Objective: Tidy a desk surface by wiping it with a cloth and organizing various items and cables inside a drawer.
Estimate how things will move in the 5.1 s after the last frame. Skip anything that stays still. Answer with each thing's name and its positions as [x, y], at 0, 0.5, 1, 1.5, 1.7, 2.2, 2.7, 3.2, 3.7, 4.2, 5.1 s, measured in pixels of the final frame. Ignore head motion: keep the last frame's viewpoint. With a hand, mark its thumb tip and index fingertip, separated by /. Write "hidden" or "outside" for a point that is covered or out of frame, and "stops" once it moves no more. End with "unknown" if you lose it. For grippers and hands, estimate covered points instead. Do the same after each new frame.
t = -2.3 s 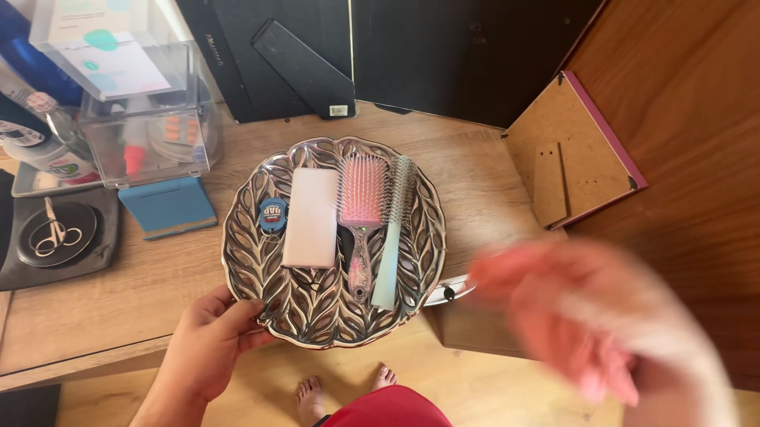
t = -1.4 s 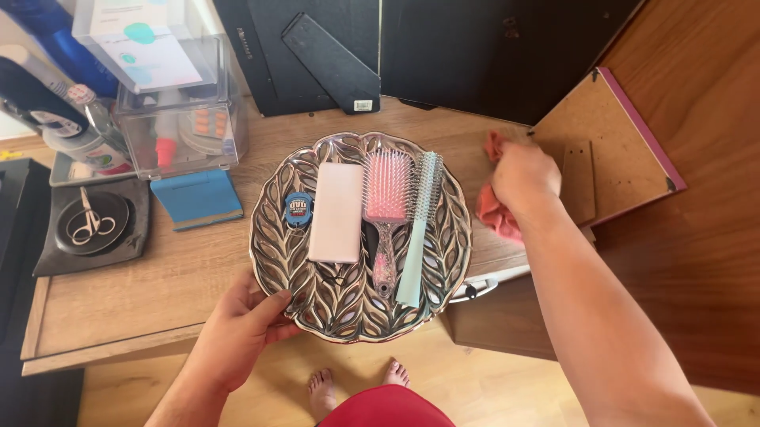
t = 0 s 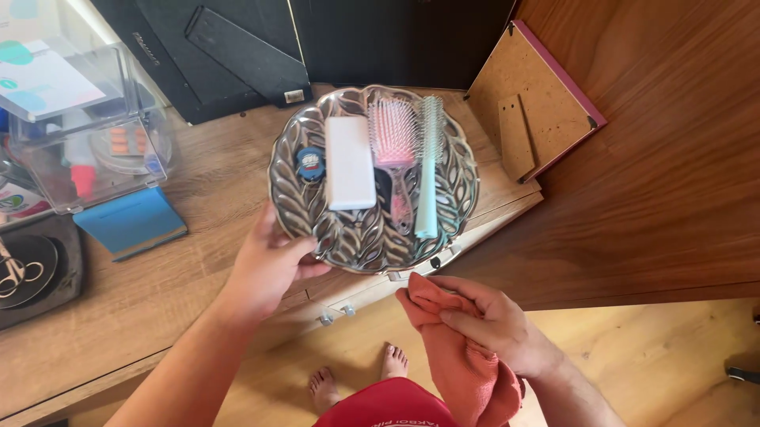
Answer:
silver leaf-pattern tray with brushes: [374, 180] [396, 163] [393, 162] [393, 162] [393, 162] [393, 162] [393, 162] [393, 162] hidden hidden hidden
coral red cleaning cloth: [461, 356] [459, 347] [350, 346] [291, 191] [244, 235] outside outside outside outside outside outside
left hand: [314, 242]/[294, 189] [344, 221]/[327, 185] [249, 251]/[232, 218] [130, 392]/[159, 360] [115, 419]/[145, 391] [39, 424]/[72, 397] [298, 424]/[312, 366] outside outside outside outside
right hand: [449, 314]/[429, 280] [441, 315]/[422, 294] [348, 296]/[309, 259] [277, 145]/[286, 139] [225, 186]/[227, 202] outside/[145, 419] [372, 381]/[364, 381] outside outside outside outside

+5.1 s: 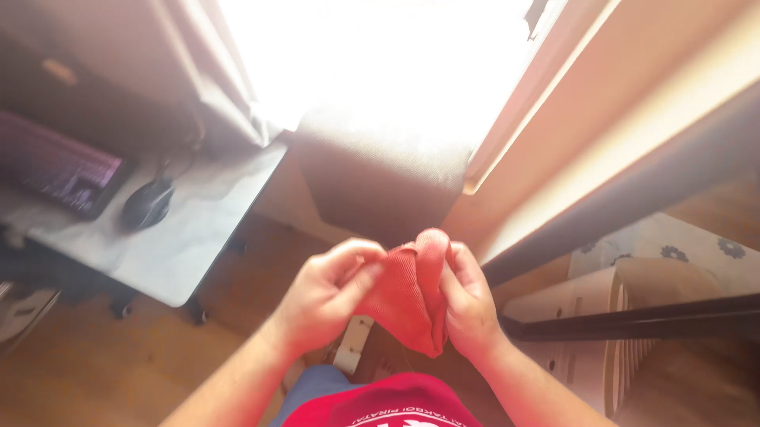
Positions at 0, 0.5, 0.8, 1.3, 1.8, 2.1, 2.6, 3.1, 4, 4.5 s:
coral red cleaning cloth: [408, 294] outside outside [410, 36] [395, 83] outside [393, 87] outside outside [365, 184]
left hand: [380, 269]/[387, 265] outside outside [355, 12]/[351, 10] [350, 59]/[352, 64] outside [338, 79]/[340, 79] outside outside [227, 185]/[248, 187]
right hand: [438, 256]/[426, 259] outside outside [472, 27]/[461, 40] [453, 91]/[446, 100] outside [453, 91]/[447, 93] outside [468, 57]/[470, 39] [444, 252]/[459, 226]

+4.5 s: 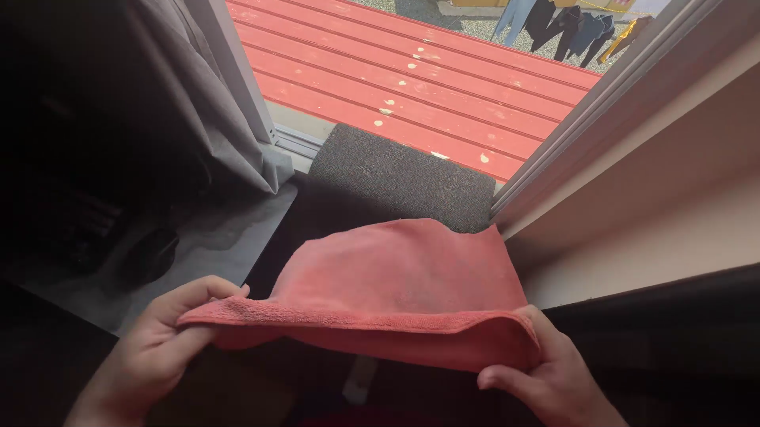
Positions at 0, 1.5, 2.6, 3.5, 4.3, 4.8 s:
coral red cleaning cloth: [386, 297] outside outside outside outside outside
left hand: [227, 316]/[251, 312] outside outside outside outside outside
right hand: [479, 375]/[493, 338] outside outside outside outside outside

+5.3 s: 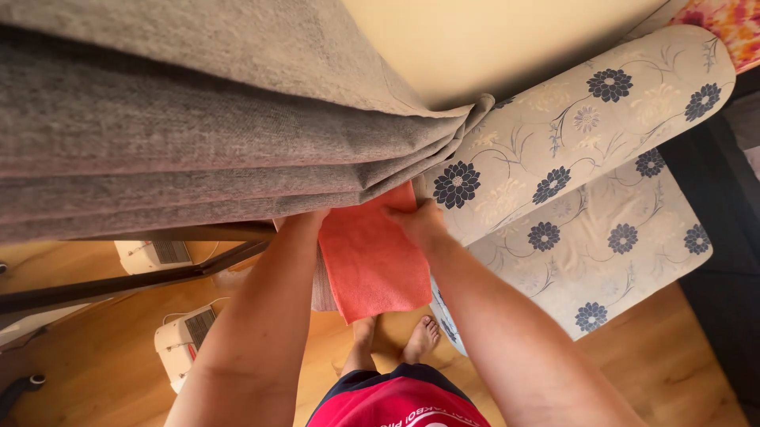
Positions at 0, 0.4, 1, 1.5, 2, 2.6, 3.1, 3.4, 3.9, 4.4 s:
coral red cleaning cloth: [373, 255] [369, 255] [373, 272] [375, 269] [375, 269] hidden hidden hidden hidden hidden
left hand: [329, 216]/[311, 207] [330, 214]/[308, 217] [344, 239]/[303, 211] [448, 324]/[428, 300] outside outside outside outside outside outside
right hand: [378, 207]/[418, 203] [380, 212]/[403, 172] [401, 277]/[444, 256] [548, 391]/[540, 385] outside outside outside outside outside outside

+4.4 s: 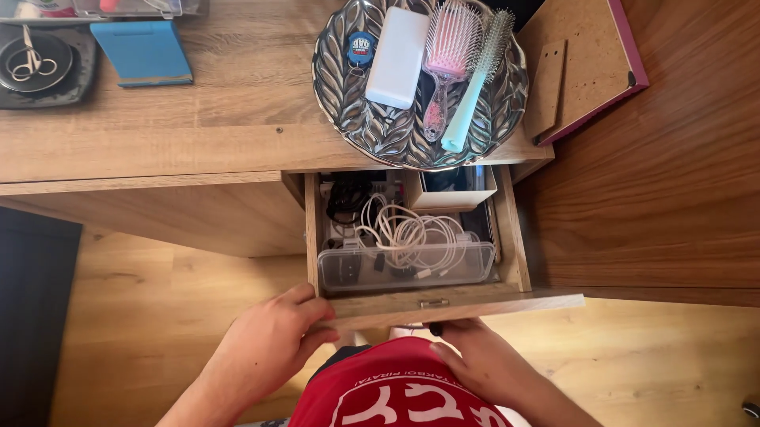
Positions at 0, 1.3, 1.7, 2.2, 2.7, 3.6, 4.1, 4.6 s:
wooden drawer with metal handle: [416, 261] [411, 273] [415, 287] stops
coiled white cable: [401, 235] [375, 258] [371, 261] [403, 225] [365, 227] [355, 238] [357, 238] [314, 229]
left hand: [335, 331]/[320, 329] [382, 320]/[354, 320] [366, 272]/[356, 285] [365, 189]/[364, 209] [369, 230]/[371, 223] [332, 199]/[351, 238] [337, 191]/[341, 208] [300, 203]/[303, 200]
right hand: [431, 344]/[437, 346] [410, 252]/[421, 249] [382, 280]/[399, 267] [409, 237]/[410, 244] [382, 231]/[393, 222] [370, 255]/[358, 239] [368, 222]/[361, 243] [357, 217]/[344, 259]

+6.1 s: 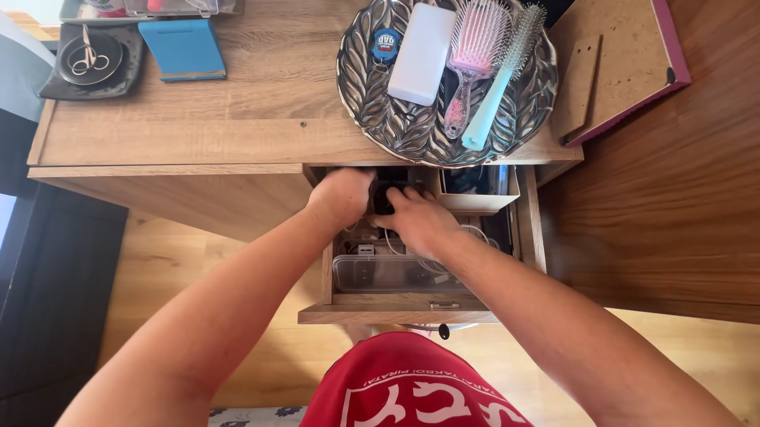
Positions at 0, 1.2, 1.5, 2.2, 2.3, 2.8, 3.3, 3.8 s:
coiled white cable: hidden [349, 231] hidden hidden hidden hidden [346, 211] [346, 211]
bundled black cable: [385, 197] [385, 200] [387, 199] [383, 197] [382, 197] [384, 201] [374, 199] [355, 210]
left hand: [358, 187]/[365, 187] [358, 201]/[358, 203] [362, 202]/[364, 196] [356, 194]/[357, 197] [354, 198]/[356, 200] [364, 220]/[366, 224] [397, 245]/[387, 243] [422, 279]/[396, 250]
right hand: [401, 227]/[376, 221] [401, 229]/[376, 223] [401, 228]/[379, 224] [402, 224]/[377, 222] [401, 223]/[376, 222] [397, 216]/[379, 193] [389, 199]/[389, 171] [367, 208]/[372, 194]

